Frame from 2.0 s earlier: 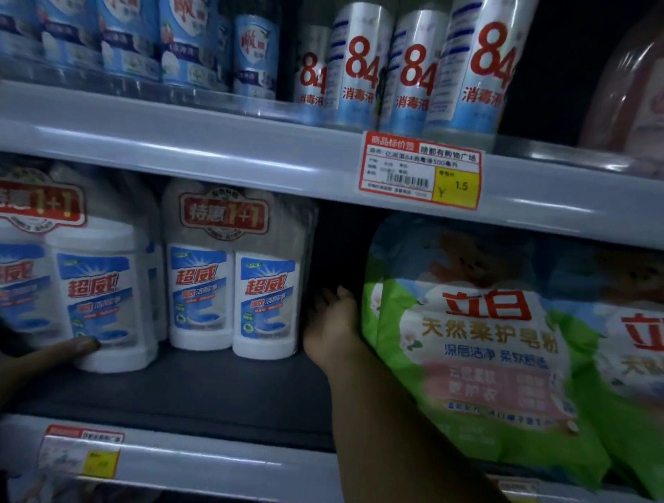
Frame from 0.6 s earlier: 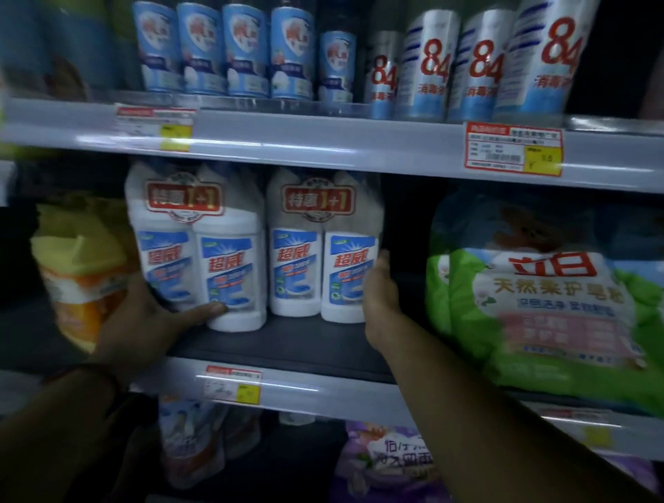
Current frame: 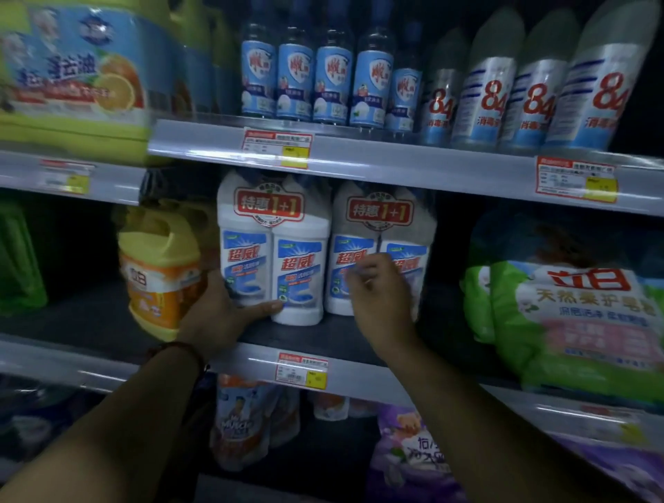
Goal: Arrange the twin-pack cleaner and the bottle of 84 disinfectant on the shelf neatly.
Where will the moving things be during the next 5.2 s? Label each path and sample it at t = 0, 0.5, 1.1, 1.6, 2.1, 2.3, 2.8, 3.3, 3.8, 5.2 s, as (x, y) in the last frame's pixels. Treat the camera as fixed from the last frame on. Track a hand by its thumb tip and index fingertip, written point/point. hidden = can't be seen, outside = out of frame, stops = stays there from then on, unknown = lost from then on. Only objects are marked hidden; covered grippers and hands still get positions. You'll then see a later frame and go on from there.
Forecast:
white twin-pack cleaner: (273, 247) (276, 246) (273, 247) (274, 217) stops
84 disinfectant bottle with red cap: (488, 81) (488, 81) (488, 81) (488, 81) (488, 81) (488, 81) (489, 84) (487, 84) (488, 85) (503, 60)
84 disinfectant bottle with red cap: (600, 78) (600, 78) (600, 78) (600, 78) (600, 78) (600, 78) (579, 89) (585, 86) (587, 87) (603, 80)
left hand: (279, 309)/(242, 269) (263, 302)/(242, 275) (261, 306)/(237, 283) (311, 305)/(291, 256) (531, 164)/(481, 122) (549, 113)/(513, 94) (532, 120)/(466, 116) (498, 136)/(464, 119) (498, 135)/(461, 122) (424, 117)/(427, 116)
right hand: (351, 268)/(359, 268) (291, 292)/(310, 296) (289, 298)/(311, 293) (349, 298)/(351, 249) (611, 154)/(609, 91) (647, 113)/(658, 77) (585, 89)/(639, 72) (578, 105)/(616, 96) (578, 105)/(608, 99) (425, 102)/(449, 102)

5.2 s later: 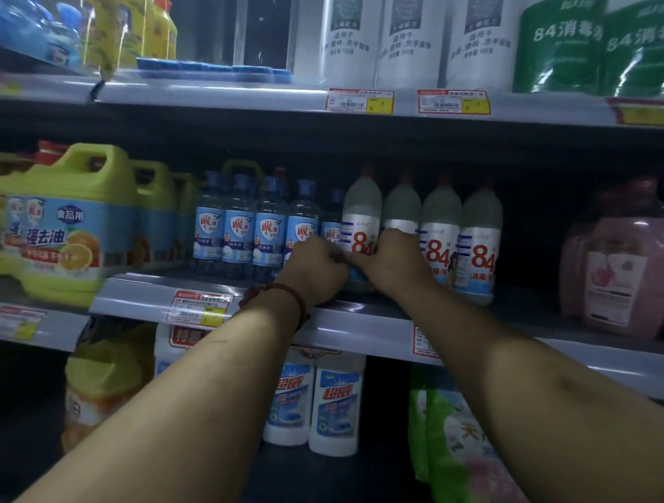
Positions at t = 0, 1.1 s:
left hand: (340, 265)/(347, 261) (347, 278)/(348, 270)
right hand: (341, 252)/(367, 247) (358, 267)/(377, 263)

